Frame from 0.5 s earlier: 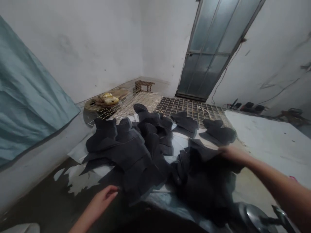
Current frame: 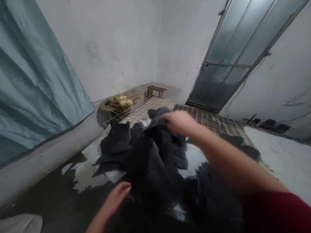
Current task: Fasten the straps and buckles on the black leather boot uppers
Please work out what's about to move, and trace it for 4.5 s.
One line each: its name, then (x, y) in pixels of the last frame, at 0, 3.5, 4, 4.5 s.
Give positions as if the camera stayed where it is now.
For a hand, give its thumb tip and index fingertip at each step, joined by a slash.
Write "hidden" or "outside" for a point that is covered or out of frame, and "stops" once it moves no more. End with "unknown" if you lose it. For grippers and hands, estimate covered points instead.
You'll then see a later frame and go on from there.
bundle of black boot uppers: (148, 173) (146, 163) (123, 139) (152, 157)
left hand: (132, 188)/(131, 186) (141, 156)/(141, 148) unknown
right hand: (167, 123)/(162, 120) (162, 169)/(163, 171) (129, 167)/(134, 158) (166, 170)/(170, 170)

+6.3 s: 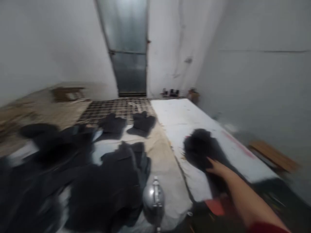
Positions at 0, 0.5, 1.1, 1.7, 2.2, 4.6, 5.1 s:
bundle of black boot uppers: hidden outside outside (19, 204) (6, 198) (167, 139) (205, 148)

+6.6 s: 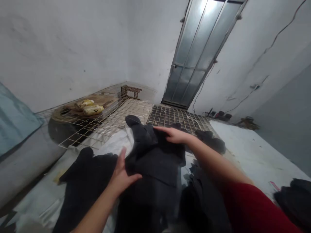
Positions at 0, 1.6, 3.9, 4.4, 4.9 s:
bundle of black boot uppers: (153, 165) (124, 180) (128, 177) (139, 189) (135, 191)
right hand: (169, 138)/(154, 128) (145, 154)/(148, 160) (151, 179)/(154, 180) (159, 193)/(160, 184) (151, 187)/(152, 179)

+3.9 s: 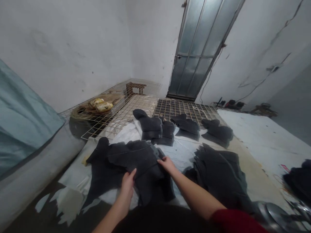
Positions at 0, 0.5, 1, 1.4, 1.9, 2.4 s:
bundle of black boot uppers: (138, 161) (148, 170) (146, 169) (110, 150) (150, 161) (163, 157)
left hand: (136, 168)/(135, 168) (141, 173)/(138, 168) (141, 173)/(139, 171) (88, 157)/(88, 154) (111, 151)/(115, 146) (115, 123)/(112, 121)
right hand: (158, 162)/(161, 162) (166, 172)/(166, 166) (158, 165)/(158, 159) (133, 142)/(134, 133) (163, 155)/(161, 149) (170, 151)/(171, 138)

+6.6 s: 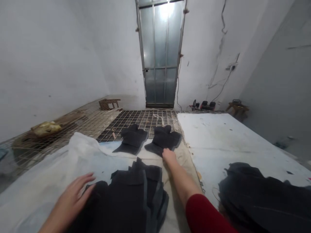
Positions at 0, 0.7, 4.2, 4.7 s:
thick stack of black boot uppers: (126, 201) (126, 201) (124, 211) (131, 204)
left hand: (93, 181)/(95, 177) (127, 154)/(133, 154) (131, 186)/(127, 181) (124, 164)/(124, 163)
right hand: (162, 154)/(164, 152) (163, 164)/(161, 158) outside outside

